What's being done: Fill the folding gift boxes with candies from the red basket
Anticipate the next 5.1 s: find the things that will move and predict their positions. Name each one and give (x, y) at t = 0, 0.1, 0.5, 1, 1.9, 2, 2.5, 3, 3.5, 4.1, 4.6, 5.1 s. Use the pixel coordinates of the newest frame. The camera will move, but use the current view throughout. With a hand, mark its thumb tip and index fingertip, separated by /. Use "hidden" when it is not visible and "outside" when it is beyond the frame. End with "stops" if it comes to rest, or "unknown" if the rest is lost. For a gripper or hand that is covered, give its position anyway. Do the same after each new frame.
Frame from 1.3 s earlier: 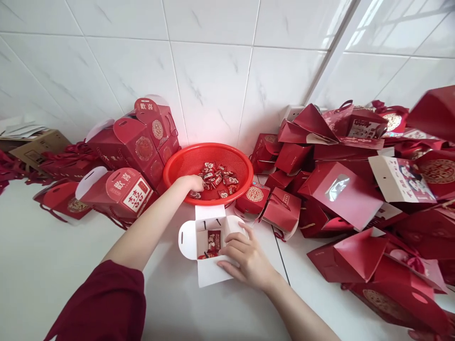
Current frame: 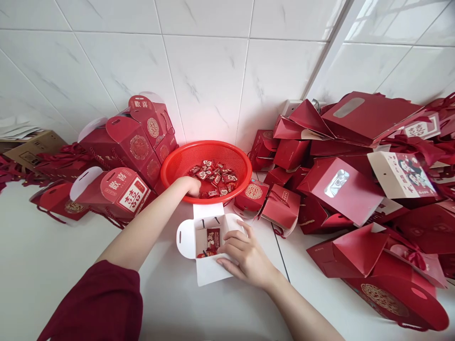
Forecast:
red gift box with double-happiness label: (210, 242) (210, 243) (210, 241) (211, 243) (212, 240) (213, 240) (214, 243) (218, 246) (220, 255) (221, 247) (222, 251) (220, 251)
red wrapped candy: hidden (198, 188) (203, 180) (209, 254) (209, 254) (209, 254) (209, 254) hidden hidden hidden hidden hidden
red wrapped candy: hidden hidden hidden hidden (221, 171) (224, 161) (210, 236) hidden hidden hidden hidden hidden
left hand: (199, 201)/(201, 198) (202, 197)/(206, 194) (212, 179)/(219, 179) (204, 178)/(209, 173) (222, 176)/(225, 170) (226, 168)/(227, 164) (204, 220)/(218, 221) (200, 223)/(208, 217) (202, 253)/(222, 231) (203, 248)/(219, 241) (212, 255)/(214, 244) (213, 249)/(223, 222)
right hand: (220, 259)/(220, 255) (220, 259)/(220, 255) (220, 259)/(221, 255) (218, 267)/(221, 261) (218, 264)/(221, 258) (218, 264)/(221, 258) (227, 263)/(224, 254) (238, 272)/(227, 257) (234, 265)/(227, 243) (234, 237)/(242, 210) (231, 243)/(226, 229) (232, 244)/(222, 240)

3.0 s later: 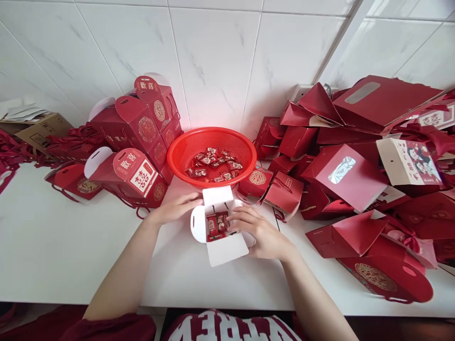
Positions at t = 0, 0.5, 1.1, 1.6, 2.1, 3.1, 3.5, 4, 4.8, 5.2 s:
red gift box with double-happiness label: (221, 225) (223, 233) (223, 226) (224, 230) (222, 230) (218, 223) (218, 222) (218, 219) (216, 221) (211, 217)
red gift box with round gold emblem: hidden hidden hidden hidden (276, 165) (284, 169) (285, 175) stops
left hand: (205, 203)/(212, 199) (207, 228)/(225, 210) (208, 225)/(223, 220) (216, 231)/(218, 222) (217, 226)/(227, 203) (212, 210)/(223, 207) (212, 209)/(222, 206) (210, 206)/(220, 196) (229, 242)/(213, 210) (208, 234)/(206, 208)
right hand: (240, 247)/(230, 233) (237, 240)/(231, 222) (237, 217)/(245, 192) (234, 222)/(229, 209) (235, 223)/(225, 219) (270, 195)/(270, 187) (263, 199)/(262, 194) (224, 240)/(220, 216) (229, 232)/(226, 212) (225, 230)/(219, 215)

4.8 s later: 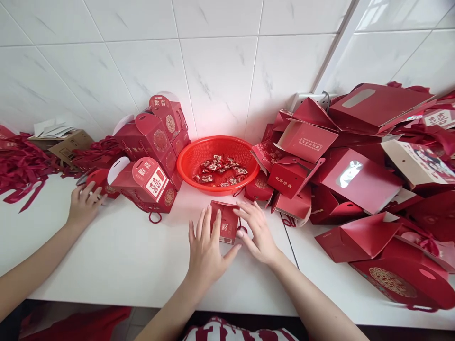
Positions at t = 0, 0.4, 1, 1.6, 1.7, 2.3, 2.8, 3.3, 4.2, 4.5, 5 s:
red gift box with double-happiness label: (224, 222) (219, 219) (212, 221) (168, 223) (165, 223) (223, 225) (200, 220) (191, 223) (191, 222) (189, 222) (169, 228)
left hand: (237, 242)/(221, 211) (216, 236)/(215, 210) (210, 230)/(214, 209) (143, 232)/(157, 200) (133, 230)/(156, 199) (212, 227)/(220, 213) (215, 225)/(212, 208) (202, 231)/(199, 212) (201, 229)/(200, 210) (196, 229)/(192, 214) (171, 234)/(163, 216)
right hand: (237, 232)/(233, 213) (233, 231)/(226, 217) (237, 227)/(231, 217) (238, 230)/(231, 224) (236, 232)/(228, 224) (228, 234)/(232, 213) (227, 250)/(222, 244) (227, 251)/(220, 244) (229, 243)/(223, 242) (228, 244)/(224, 243) (228, 246)/(220, 240)

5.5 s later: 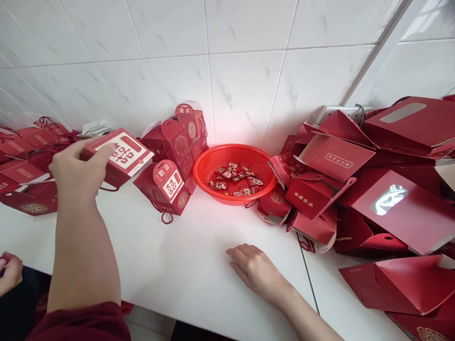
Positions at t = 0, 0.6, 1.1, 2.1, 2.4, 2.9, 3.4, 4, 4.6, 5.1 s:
red gift box with double-happiness label: (157, 196) (135, 162) (109, 159) (86, 138) (132, 154) (150, 161) (154, 161) (155, 160) (143, 156) (138, 155)
red gift box with double-happiness label: (163, 187) (156, 187) (153, 184) (162, 186) (161, 191) (167, 189) stops
right hand: (235, 264)/(226, 257) (163, 196)/(163, 185) (163, 195)/(160, 179) (135, 189)/(140, 170) (145, 190)/(148, 183) (175, 210)/(167, 208) (208, 235)/(198, 233) (222, 248)/(211, 246) (234, 238)/(224, 235) (377, 173)/(376, 158)

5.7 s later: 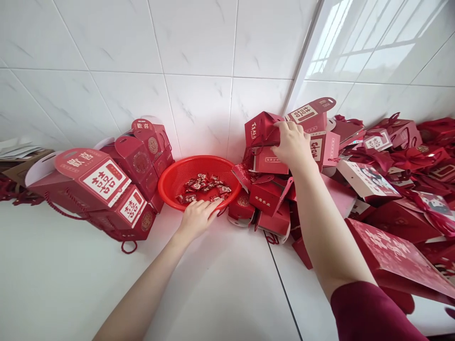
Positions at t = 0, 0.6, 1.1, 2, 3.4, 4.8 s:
red gift box with gold lettering and cord handle: (264, 131) (229, 258) (209, 248) (216, 257) (217, 257) (217, 242)
left hand: (217, 210)/(221, 199) (174, 199)/(178, 192) (205, 237)/(208, 230) (201, 247)/(188, 259) (202, 250)/(205, 251) (211, 277)/(205, 265)
right hand: (277, 143)/(274, 128) (246, 221)/(238, 224) (226, 262)/(223, 260) (232, 247)/(222, 240) (221, 232)/(216, 235) unknown

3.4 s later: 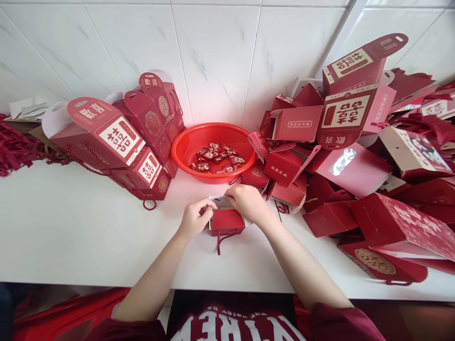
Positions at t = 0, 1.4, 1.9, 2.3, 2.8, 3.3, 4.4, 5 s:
red gift box with gold lettering and cord handle: (226, 217) (226, 205) (235, 199) (234, 196) (234, 196) (234, 196) (232, 196) (221, 193)
left hand: (212, 210)/(215, 211) (221, 232)/(215, 222) (217, 211)/(219, 208) (199, 148)/(197, 143) (209, 165)/(213, 156) (209, 174)/(208, 166) (207, 175)/(202, 166) (207, 164)/(201, 159)

